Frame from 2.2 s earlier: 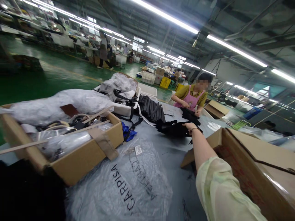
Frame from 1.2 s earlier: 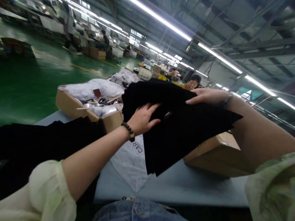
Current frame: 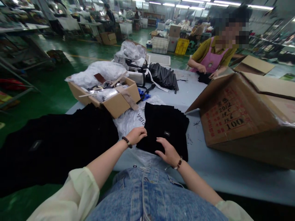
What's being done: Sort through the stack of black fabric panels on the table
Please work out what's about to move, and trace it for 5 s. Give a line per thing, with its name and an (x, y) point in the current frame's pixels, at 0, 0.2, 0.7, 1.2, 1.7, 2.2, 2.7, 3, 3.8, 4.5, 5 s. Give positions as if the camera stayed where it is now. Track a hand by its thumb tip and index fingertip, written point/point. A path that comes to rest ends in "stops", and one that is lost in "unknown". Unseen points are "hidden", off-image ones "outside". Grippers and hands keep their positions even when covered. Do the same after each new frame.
left hand: (147, 135)/(146, 137) (147, 133)/(148, 132) (142, 138)/(143, 139) (141, 149)/(145, 140) (152, 135)/(151, 137) (138, 148)/(144, 141) (149, 135)/(148, 137) (141, 145)/(146, 136) (150, 136)/(151, 131) (142, 143)/(145, 139) (148, 134)/(147, 138)
right hand: (159, 150)/(157, 141) (160, 149)/(154, 143) (156, 150)/(156, 144) (165, 139)/(163, 142) (161, 143)/(160, 144) (165, 141)/(167, 133) (159, 146)/(159, 143) (165, 139)/(166, 144) (164, 140)/(167, 146) (165, 141)/(162, 138) (159, 143)/(159, 142)

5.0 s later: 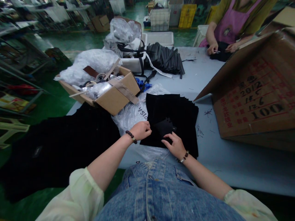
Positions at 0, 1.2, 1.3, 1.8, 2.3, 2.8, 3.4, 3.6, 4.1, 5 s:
left hand: (150, 131)/(149, 135) (150, 132)/(149, 136) (150, 131)/(149, 135) (151, 128)/(150, 132) (147, 142)/(151, 135) (158, 130)/(156, 131) (145, 142)/(148, 138) (148, 137)/(147, 138) (153, 136)/(152, 130) (151, 141)/(152, 132)
right hand: (163, 141)/(164, 138) (167, 135)/(167, 137) (167, 135)/(167, 137) (166, 137)/(166, 138) (166, 135)/(168, 137) (168, 138)/(163, 134) (166, 137)/(162, 136) (164, 137)/(162, 136) (165, 134)/(166, 139) (165, 134)/(168, 138)

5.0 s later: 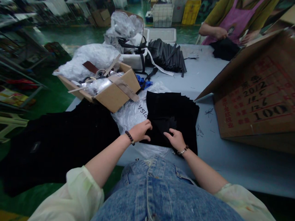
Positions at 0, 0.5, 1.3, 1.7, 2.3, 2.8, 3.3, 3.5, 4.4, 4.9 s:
left hand: (150, 139)/(151, 130) (151, 132)/(149, 133) (144, 136)/(145, 137) (158, 125)/(157, 126) (147, 139)/(150, 135) (155, 131)/(153, 132) (145, 141)/(148, 136) (149, 135)/(149, 137) (147, 140)/(148, 136) (148, 131)/(148, 136)
right hand: (165, 133)/(168, 137) (164, 134)/(168, 139) (165, 133)/(164, 132) (164, 134)/(165, 136) (165, 132)/(164, 131) stops

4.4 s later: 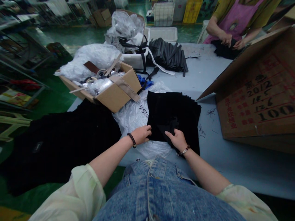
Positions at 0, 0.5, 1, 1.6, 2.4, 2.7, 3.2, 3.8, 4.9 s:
left hand: (148, 140)/(149, 136) (150, 132)/(149, 136) (154, 128)/(152, 131) (159, 128)/(156, 129) (153, 131)/(153, 131) (160, 128)/(160, 127) (149, 136)/(147, 134) (159, 126)/(161, 125) (154, 131)/(155, 129)

